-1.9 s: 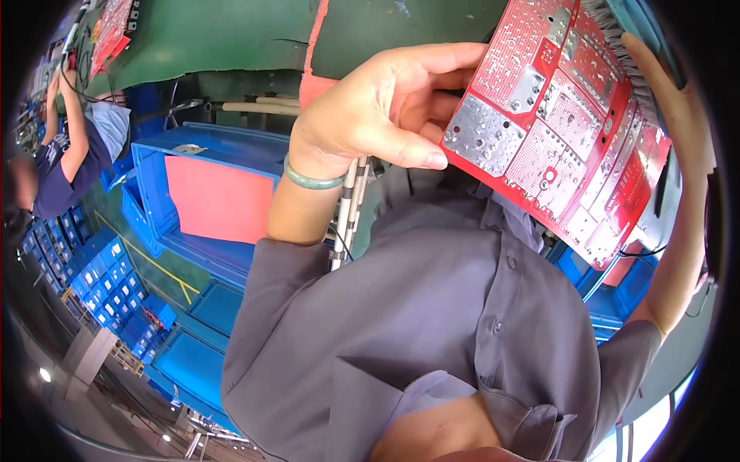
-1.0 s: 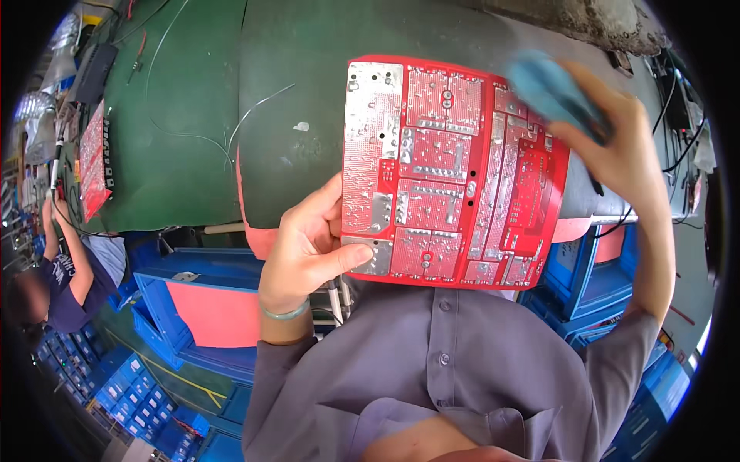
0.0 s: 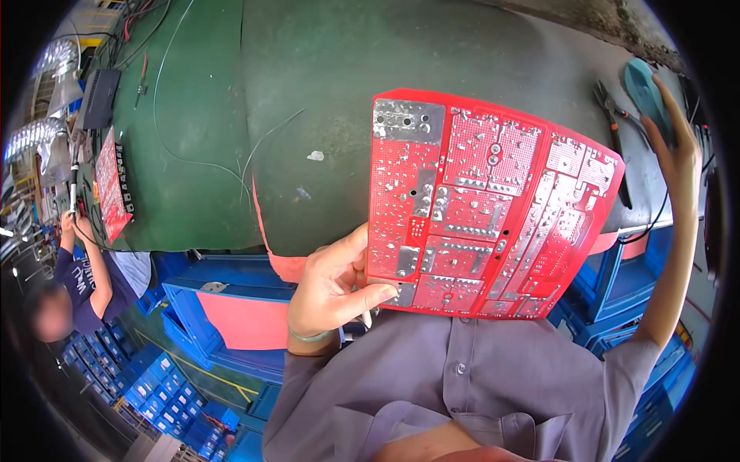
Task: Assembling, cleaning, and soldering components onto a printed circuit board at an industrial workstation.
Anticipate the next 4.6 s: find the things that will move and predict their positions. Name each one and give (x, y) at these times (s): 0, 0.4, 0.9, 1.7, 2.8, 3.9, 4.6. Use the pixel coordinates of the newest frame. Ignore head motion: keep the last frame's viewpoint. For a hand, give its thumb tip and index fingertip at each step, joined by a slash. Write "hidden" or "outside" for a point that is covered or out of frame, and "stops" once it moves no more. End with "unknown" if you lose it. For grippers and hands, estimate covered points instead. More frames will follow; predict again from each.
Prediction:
red printed circuit board: (488, 206) (488, 210) (486, 212) (482, 216) (477, 216) (485, 212) (449, 239)
light blue scrub brush: (649, 102) (638, 82) (647, 86) stops
black and orange side cutters: (614, 118) (614, 118) (614, 118) (637, 124) (575, 153) (659, 166) (422, 308)
left hand: (397, 291)/(390, 213) (394, 293)/(388, 219) (394, 288)/(386, 214) (391, 288)/(381, 218) (391, 289)/(384, 217) (396, 287)/(388, 215) (377, 233)/(406, 197)
right hand: (652, 119)/(658, 82) (643, 93)/(645, 59) (617, 193)/(639, 115) (638, 159)/(641, 131) (595, 204)/(606, 122) (641, 196)/(658, 151) (489, 299)/(458, 262)

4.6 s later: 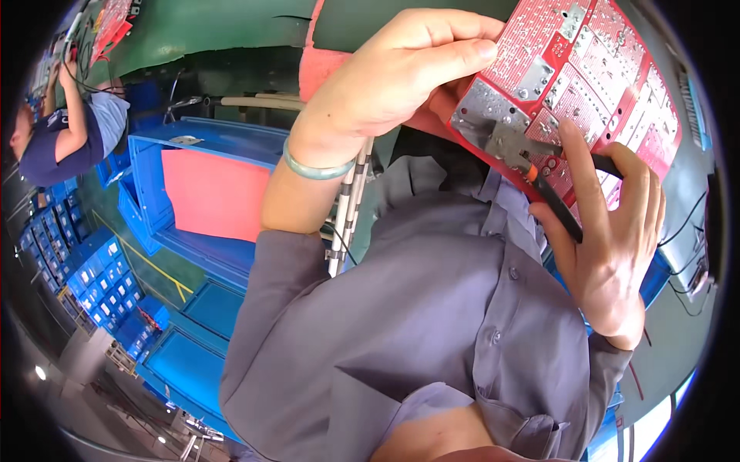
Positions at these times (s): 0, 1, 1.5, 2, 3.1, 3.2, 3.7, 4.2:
red printed circuit board: (572, 98) (593, 104) (567, 105) (557, 101) (557, 98) (558, 100) (571, 111) (588, 110)
black and orange side cutters: (534, 162) (620, 170) (684, 175) (682, 187) (695, 167) (686, 171) (698, 183) (673, 148)
left hand: (500, 48)/(526, 43) (505, 76)/(509, 38) (498, 110)/(486, 47) (500, 109)/(478, 39) (495, 107)/(477, 42) (495, 108)/(480, 44) (491, 109)/(486, 46) (502, 115)/(503, 57)
right hand: (561, 211)/(569, 133) (615, 219)/(647, 161) (674, 207)/(701, 178) (671, 221)/(698, 185) (685, 199)/(703, 179) (681, 200)/(698, 180) (686, 206)/(702, 184) (670, 170)/(686, 153)

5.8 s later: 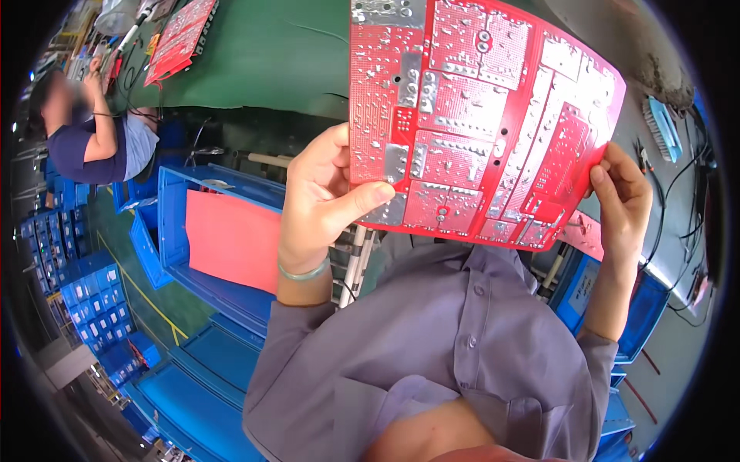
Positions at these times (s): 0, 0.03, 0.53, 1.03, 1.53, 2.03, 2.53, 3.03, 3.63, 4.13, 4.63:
red printed circuit board: (486, 121) (485, 122) (491, 134) (486, 141) (488, 137) (493, 137) (484, 143) (485, 143) (458, 132) stops
black and orange side cutters: (645, 162) (645, 162) (645, 162) (645, 162) (645, 162) (645, 162) (645, 162) (645, 162) (643, 182) (565, 173) (559, 167)
left hand: (392, 188)/(386, 133) (394, 187)/(388, 131) (399, 178)/(399, 116) (387, 169)/(390, 112) (385, 167)/(383, 113) (388, 165)/(386, 110) (387, 162)/(388, 108) (389, 157)/(396, 110) (375, 159)/(379, 105) (382, 174)/(386, 107) (378, 177)/(385, 109)
right hand: (595, 169)/(590, 139) (596, 170)/(591, 139) (599, 183)/(593, 157) (593, 180)/(584, 153) (592, 184)/(587, 153) (596, 188)/(592, 156) (586, 186)/(577, 161) (643, 179)/(663, 154) (647, 201)/(656, 180) (584, 225)/(596, 171) (580, 229)/(590, 165)

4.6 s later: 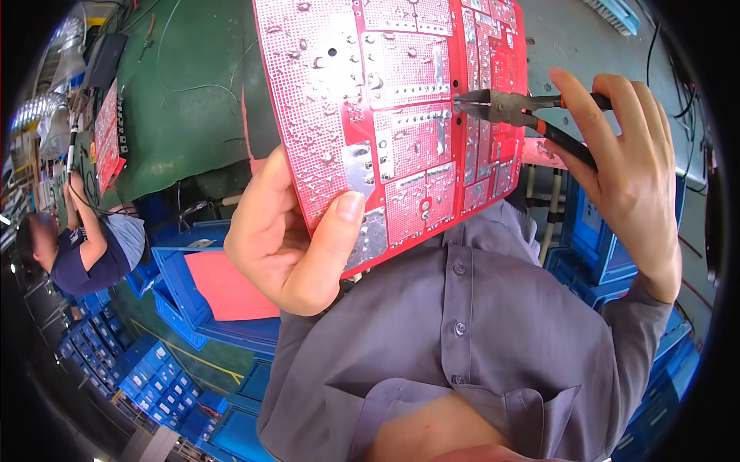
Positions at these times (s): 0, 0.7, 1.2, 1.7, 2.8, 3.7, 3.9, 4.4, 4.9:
red printed circuit board: (410, 104) (401, 102) (415, 105) (421, 108) (411, 114) (478, 116) stops
black and orange side cutters: (538, 114) (576, 82) (553, 126) (491, 160) (487, 162) (568, 181) (563, 181) (558, 191) (564, 185)
left hand: (343, 193)/(317, 119) (315, 158)/(298, 107) (321, 148)/(311, 99) (326, 150)/(314, 100) (322, 145)/(314, 99) (455, 220)/(443, 172) (455, 223)/(445, 172) (454, 223)/(448, 183) (455, 223)/(450, 188)
right hand: (578, 148)/(567, 79) (590, 108)/(593, 64) (575, 148)/(576, 94) (547, 176)/(525, 117) (544, 199)/(536, 123) (569, 214)/(592, 164) (562, 214)/(588, 165) (555, 230)/(576, 174) (563, 221)/(586, 169)

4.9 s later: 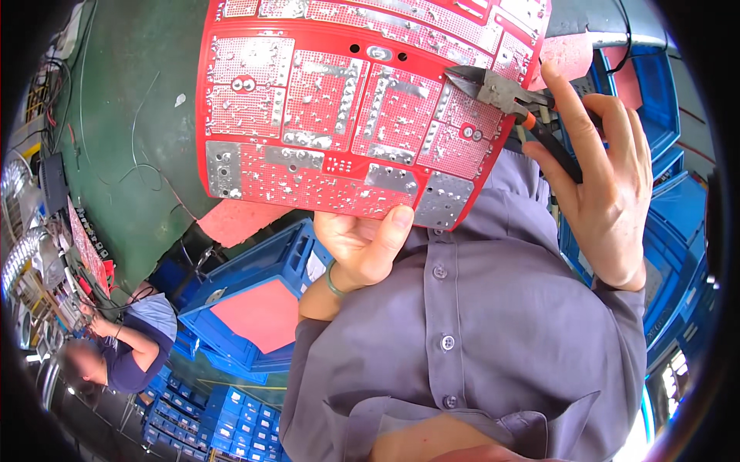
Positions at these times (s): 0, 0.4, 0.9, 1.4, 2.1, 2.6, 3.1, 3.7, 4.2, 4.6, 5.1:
red printed circuit board: (372, 74) (362, 70) (349, 80) (343, 85) (289, 85) (287, 72) (298, 80) (292, 75) (290, 69) (272, 85) (266, 83)
black and orange side cutters: (527, 107) (603, 38) (576, 76) (547, 90) (546, 43) (440, 38) (456, 47) (485, 131) (430, 64) (430, 58) (398, 69)
left hand: (404, 209)/(377, 174) (394, 214)/(348, 158) (381, 210)/(324, 162) (376, 210)/(318, 164) (223, 188)/(194, 145) (184, 169)/(163, 143) (184, 172)/(164, 146) (188, 171)/(166, 143) (186, 166)/(166, 137) (188, 154)/(169, 110) (187, 158)/(166, 112)
right hand: (548, 149)/(552, 72) (597, 84)/(613, 34) (583, 109)/(589, 46) (569, 122)/(566, 55) (561, 91)/outside (500, 54)/outside (514, 63)/outside (523, 95)/(456, 57) (498, 65)/(404, 2) (492, 65)/(405, 5) (466, 68)/(365, 15)

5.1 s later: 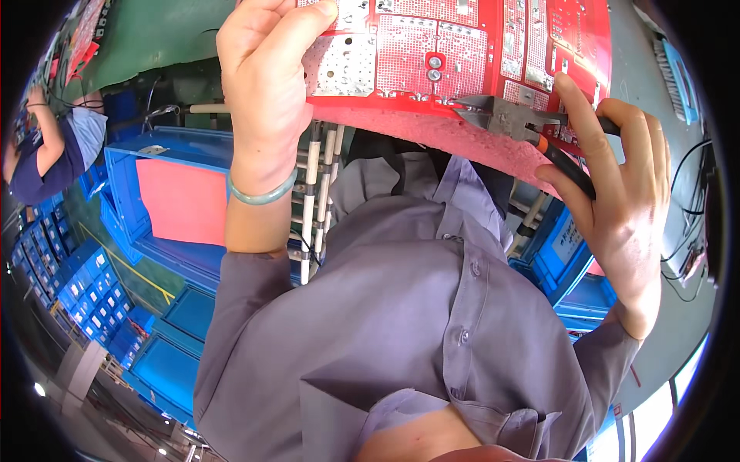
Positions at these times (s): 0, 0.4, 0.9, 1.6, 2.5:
red printed circuit board: (468, 35) (467, 36) (470, 39) (460, 34) (456, 21)
black and orange side cutters: (539, 129) (540, 132) (486, 228) (527, 132) (470, 190)
right hand: (567, 172)/(572, 91) (564, 172)/(565, 91) (527, 242)/(519, 184) (555, 173)/(558, 85) (517, 208)/(499, 133)

